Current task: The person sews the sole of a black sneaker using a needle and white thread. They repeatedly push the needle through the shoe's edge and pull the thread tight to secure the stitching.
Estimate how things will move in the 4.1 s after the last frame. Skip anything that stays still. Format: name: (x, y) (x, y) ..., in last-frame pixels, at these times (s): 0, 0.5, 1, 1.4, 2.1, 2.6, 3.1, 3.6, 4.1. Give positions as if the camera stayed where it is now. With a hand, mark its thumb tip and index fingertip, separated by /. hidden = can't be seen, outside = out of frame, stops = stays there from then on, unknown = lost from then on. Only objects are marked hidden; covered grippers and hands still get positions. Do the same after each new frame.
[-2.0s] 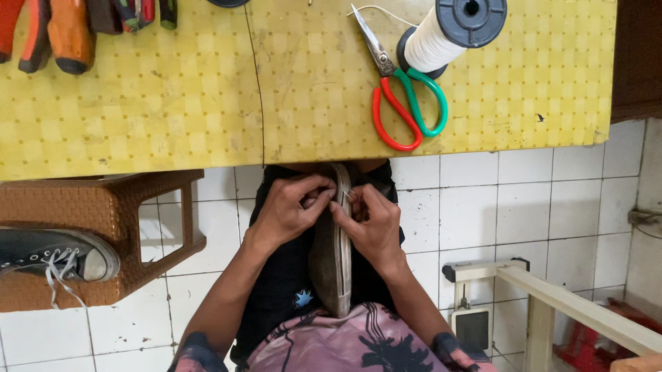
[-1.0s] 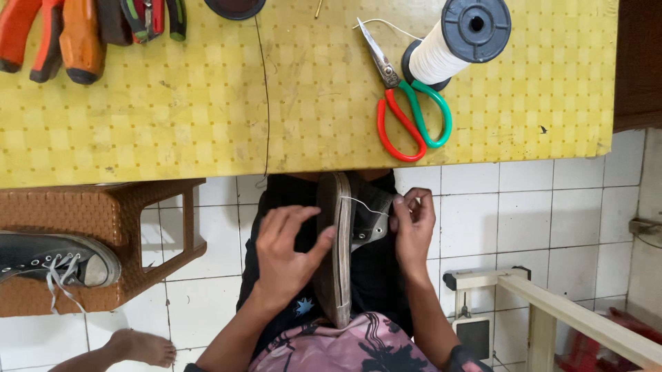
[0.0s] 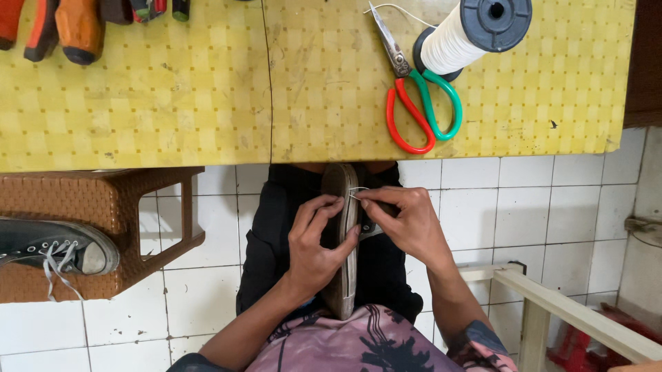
left hand: (357, 224)/(344, 204) (359, 223)/(348, 203) (361, 222)/(351, 206) (363, 224)/(354, 207) (363, 226)/(356, 208) (369, 231)/(363, 206) (369, 230)/(364, 205) stops
right hand: (367, 201)/(353, 198) (365, 199)/(356, 200) (362, 198)/(346, 191) (362, 198)/(348, 192) (359, 199)/(348, 195) (371, 198)/(373, 205) (376, 200)/(376, 202) (371, 202)/(365, 200) (370, 197)/(356, 192)

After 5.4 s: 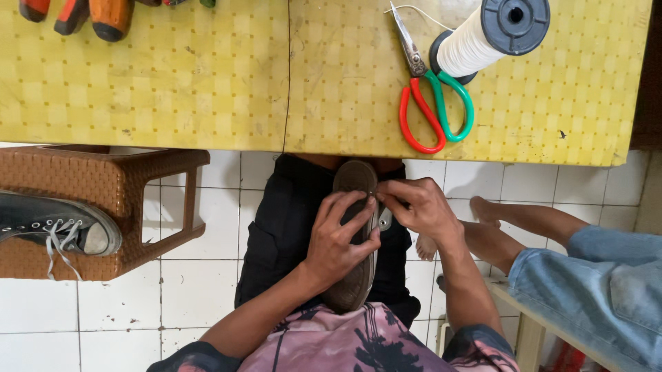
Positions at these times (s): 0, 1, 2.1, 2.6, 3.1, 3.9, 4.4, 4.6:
stitching awl needle: (391, 200) (394, 198) (386, 194) (372, 196) (388, 196) (411, 198) (402, 234) (393, 229)
white stitching thread: hidden hidden hidden hidden hidden (388, 200) (387, 196) (372, 195)
left hand: (376, 225)/(376, 202) (377, 224)/(378, 202) (347, 193)/(345, 195) (357, 194)/(360, 193) (365, 208)/(356, 182) (358, 202)/(349, 174) (364, 205)/(372, 195) (343, 204)/(356, 193)
right hand: (383, 194)/(377, 195) (377, 194)/(366, 189) (382, 194)/(381, 191) (380, 198)/(376, 197) (378, 197)/(379, 208) (419, 200)/(408, 199) (417, 208)/(415, 210) (398, 199)/(393, 203)

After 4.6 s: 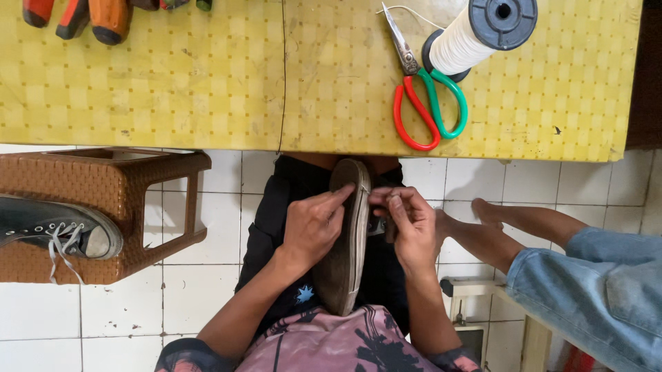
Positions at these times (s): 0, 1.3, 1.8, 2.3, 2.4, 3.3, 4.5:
stitching awl needle: (391, 225) (389, 217) (463, 203) (369, 196) (364, 195) (367, 206) hidden
white stitching thread: (369, 192) (370, 199) (389, 197) (359, 188) (357, 188) (365, 190) (358, 191)
left hand: (340, 201)/(353, 190) (330, 212)/(345, 205) (315, 200)/(327, 197) (313, 193)/(325, 197) (296, 189)/(308, 192) (336, 195)/(347, 186) (341, 193)/(341, 193)
right hand: (395, 196)/(391, 200) (397, 212)/(399, 234) (455, 208)/(455, 196) (339, 195)/(364, 178) (338, 198)/(368, 198) (341, 198)/(360, 196) (344, 197)/(360, 199)

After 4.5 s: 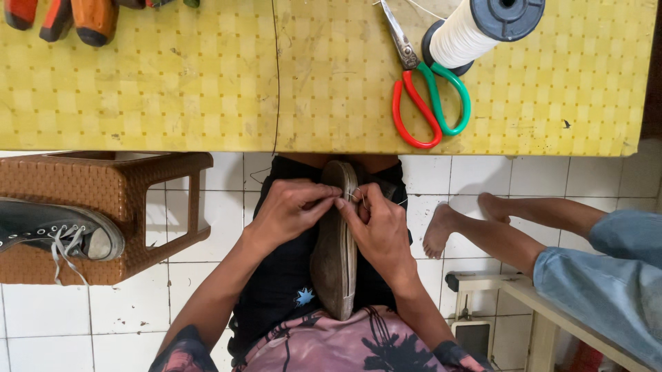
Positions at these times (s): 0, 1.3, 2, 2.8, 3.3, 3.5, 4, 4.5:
stitching awl needle: hidden (377, 211) (373, 206) (373, 200) stops
white stitching thread: (354, 195) (371, 170) stops
left hand: (336, 197)/(336, 196) (349, 219)/(338, 201) (349, 219)/(339, 206) (350, 218)/(342, 208) (352, 219)/(345, 208) (352, 217)/(346, 207) (336, 203)/(342, 194) (330, 198)/(336, 210)
right hand: (339, 201)/(356, 203) (359, 203)/(350, 201) (360, 202)/(351, 201) (357, 201)/(339, 190) (354, 202)/(342, 195) (353, 201)/(343, 195) (358, 203)/(350, 182) (371, 200)/(369, 203)

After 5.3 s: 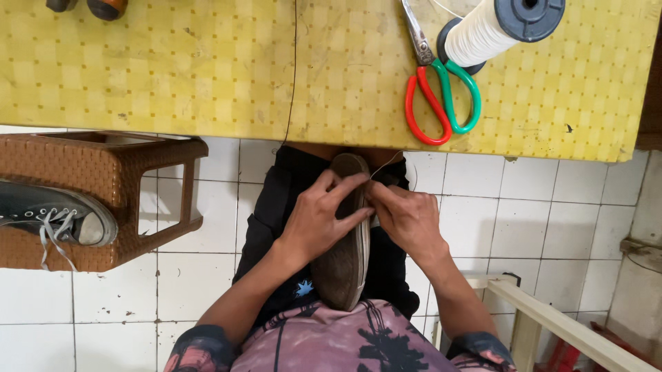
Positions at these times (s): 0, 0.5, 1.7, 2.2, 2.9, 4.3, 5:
black sneaker with brown sole: (344, 234) (345, 235) (349, 234) (348, 235) (343, 232) (351, 223) (353, 222)
stitching awl needle: (395, 196) (403, 199) (389, 200) (375, 206) (435, 198) hidden hidden
white stitching thread: (386, 164) (386, 164) (394, 166) (378, 188) (387, 192) (408, 199) (404, 200)
left hand: (368, 210)/(366, 177) (368, 209)/(368, 178) (346, 199)/(360, 189) (343, 197)/(357, 188) (339, 194)/(351, 185) (323, 190)/(331, 189) (349, 195)/(360, 188)
right hand: (375, 191)/(379, 205) (417, 201)/(407, 197) (378, 189)/(376, 184) (381, 203)/(380, 219) (437, 204)/(433, 190) (350, 202)/(366, 197) (352, 198)/(364, 202)

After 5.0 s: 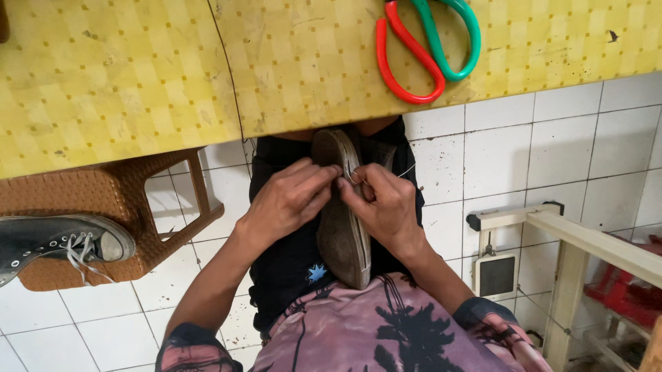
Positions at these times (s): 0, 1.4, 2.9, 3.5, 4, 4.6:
black sneaker with brown sole: (343, 211) (336, 207) (332, 205) (333, 208) (325, 222) (324, 224)
stitching awl needle: hidden (376, 198) (363, 177) (364, 179) (364, 181) (349, 179)
white stitching thread: (399, 174) (374, 166) hidden hidden hidden hidden
left hand: (332, 182)/(343, 173) (359, 209)/(331, 179) (352, 204)/(336, 186) (356, 206)/(339, 187) (313, 201)/(313, 202) (331, 194)/(329, 190)
right hand: (340, 182)/(354, 183) (357, 188)/(344, 178) (346, 175)/(326, 170) (342, 179)/(332, 173) (354, 185)/(351, 182) (355, 182)/(356, 182)

